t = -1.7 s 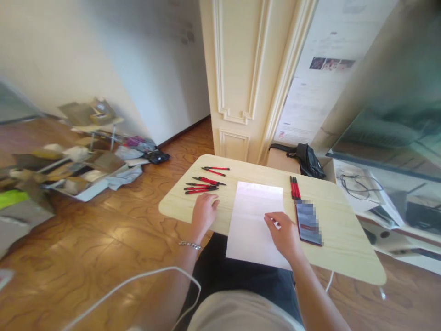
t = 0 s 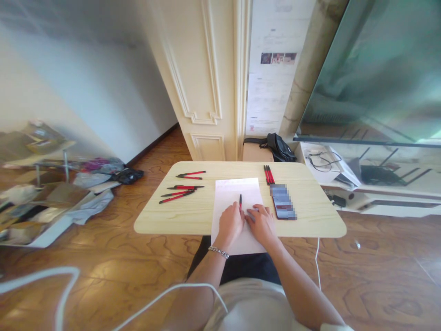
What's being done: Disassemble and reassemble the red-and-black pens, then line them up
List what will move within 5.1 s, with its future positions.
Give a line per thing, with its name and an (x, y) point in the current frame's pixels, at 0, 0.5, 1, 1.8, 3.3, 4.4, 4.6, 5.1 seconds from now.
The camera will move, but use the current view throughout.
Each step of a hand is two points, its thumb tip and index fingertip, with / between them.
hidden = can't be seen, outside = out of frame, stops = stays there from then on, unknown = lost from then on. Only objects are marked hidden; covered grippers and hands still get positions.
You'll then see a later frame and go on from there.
red-and-black pen (barrel): (240, 204) (241, 211) (241, 212) (239, 219) (242, 228) stops
black pen grip tip: (240, 197) (240, 198) (239, 198) (239, 199) (242, 207) stops
left hand: (242, 211)/(240, 210) (240, 211)/(238, 215) (230, 216)/(229, 221) (238, 213)/(245, 218) (244, 218)/(249, 225) (244, 218)/(246, 216) stops
right hand: (249, 216)/(247, 211) (253, 212)/(248, 208) (239, 202)/(244, 204) (241, 204)/(237, 208) (245, 201)/(240, 201) stops

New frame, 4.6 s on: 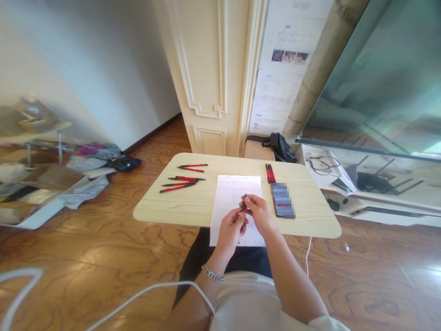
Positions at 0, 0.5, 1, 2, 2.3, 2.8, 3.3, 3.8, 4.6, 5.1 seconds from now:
red-and-black pen (barrel): (241, 222) (241, 223) (240, 223) (227, 227) (230, 226) (231, 228) (230, 227) (234, 230) (233, 226) (239, 225)
black pen grip tip: (244, 202) (243, 203) (244, 200) (231, 192) stops
thin ink refill: hidden hidden hidden (227, 203) (231, 203) (231, 203) (230, 203) (246, 187) (242, 193) (242, 193)
left hand: (246, 213)/(247, 211) (245, 212)/(247, 211) (244, 213)/(246, 212) (229, 212)/(232, 212) (233, 212)/(236, 211) (234, 213)/(236, 212) (233, 213)/(235, 211) (240, 215)/(241, 213) (238, 213)/(235, 209) (241, 210)/(236, 213)
right hand: (246, 198)/(243, 199) (246, 198)/(242, 197) (246, 196)/(242, 194) (230, 189)/(233, 191) (236, 192)/(234, 198) (237, 188)/(241, 195) (238, 189)/(240, 194) (245, 186)/(244, 191) (240, 197)/(237, 201) (240, 208)/(235, 210)

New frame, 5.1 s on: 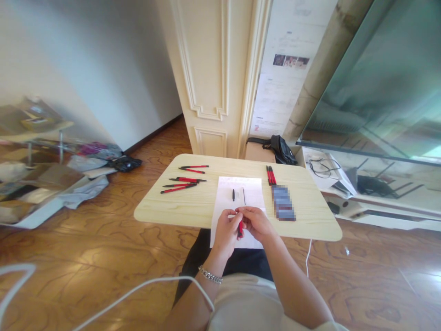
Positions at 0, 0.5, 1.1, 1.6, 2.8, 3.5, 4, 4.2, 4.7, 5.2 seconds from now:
red-and-black pen (barrel): (240, 227) (242, 228) (238, 224) (246, 211) (253, 197) (253, 197) (252, 195) (252, 195) (244, 201) (232, 201)
left hand: (242, 212)/(238, 215) (244, 215)/(240, 214) (240, 212)/(240, 212) (242, 210)/(242, 206) (236, 220)/(238, 216) (238, 215)/(238, 214) (239, 218)/(239, 217) (240, 218)/(240, 217) (239, 209)/(238, 203) (235, 204)/(236, 199)
right hand: (241, 210)/(236, 212) (249, 194)/(248, 195) (250, 191)/(249, 193) (247, 210)/(248, 211) (251, 214)/(249, 212) (257, 205)/(254, 203) (251, 189)/(253, 192) (251, 190)/(254, 192) (246, 194)/(244, 196) (252, 191)/(249, 189)

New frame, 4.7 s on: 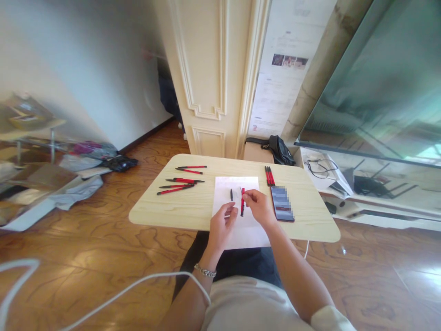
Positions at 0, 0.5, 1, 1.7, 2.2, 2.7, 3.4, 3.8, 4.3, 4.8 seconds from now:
red-and-black pen (barrel): (243, 202) (230, 203) stops
thin ink refill: (242, 196) (242, 196) (242, 196) (242, 196) (242, 196) (242, 196) (241, 188) (243, 182) (235, 191) (236, 191)
right hand: (245, 195)/(243, 197) (251, 192)/(248, 190) (249, 195)/(246, 195) (242, 196)/(239, 194) (242, 196)/(236, 196) (246, 192)/(241, 189) (243, 190)/(243, 191) (245, 180)/(244, 179) (235, 193)/(234, 194) (236, 194)/(236, 195)

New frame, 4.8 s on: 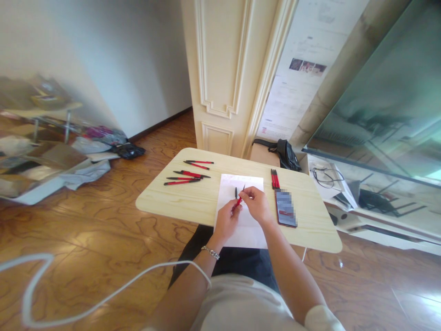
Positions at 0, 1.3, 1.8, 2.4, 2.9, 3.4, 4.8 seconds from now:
black pen grip tip: (236, 192) (236, 192) (236, 192) (236, 192) (236, 192) (235, 190) (251, 181)
right hand: (242, 193)/(242, 195) (243, 192)/(244, 194) (251, 182)/(248, 180) (248, 181)/(246, 180) (242, 189)/(241, 189) (233, 193)/(238, 193) (254, 176)/(255, 173)

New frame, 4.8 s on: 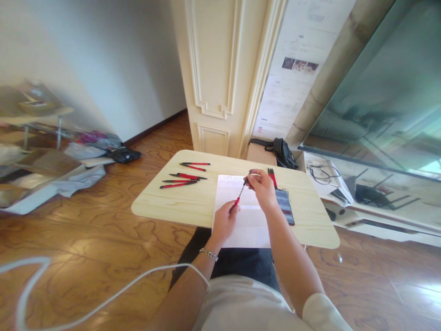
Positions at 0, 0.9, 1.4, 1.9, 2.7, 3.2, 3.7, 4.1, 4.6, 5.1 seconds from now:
red-and-black pen (barrel): (235, 205) (237, 204) (239, 205) (243, 209) (246, 215) (245, 218) stops
black pen grip tip: (247, 180) (244, 189) (246, 192) (247, 194) (249, 198) (248, 202) (248, 202) (250, 201) (249, 203) (248, 204)
left hand: (238, 207)/(240, 203) (240, 206)/(242, 201) (242, 207)/(244, 203) (246, 211)/(251, 211) (250, 215)/(251, 216) (250, 219)/(249, 221) (249, 219)/(249, 220) (252, 218)/(253, 220) (250, 218)/(251, 220) (250, 219)/(250, 221)
right hand: (249, 175)/(250, 173) (244, 189)/(245, 186) (248, 190)/(249, 186) (250, 193)/(247, 188) (249, 195)/(246, 197) (247, 197)/(249, 203) (250, 198)/(247, 200) (255, 196)/(248, 197) (251, 197)/(248, 200) (248, 199)/(248, 203)

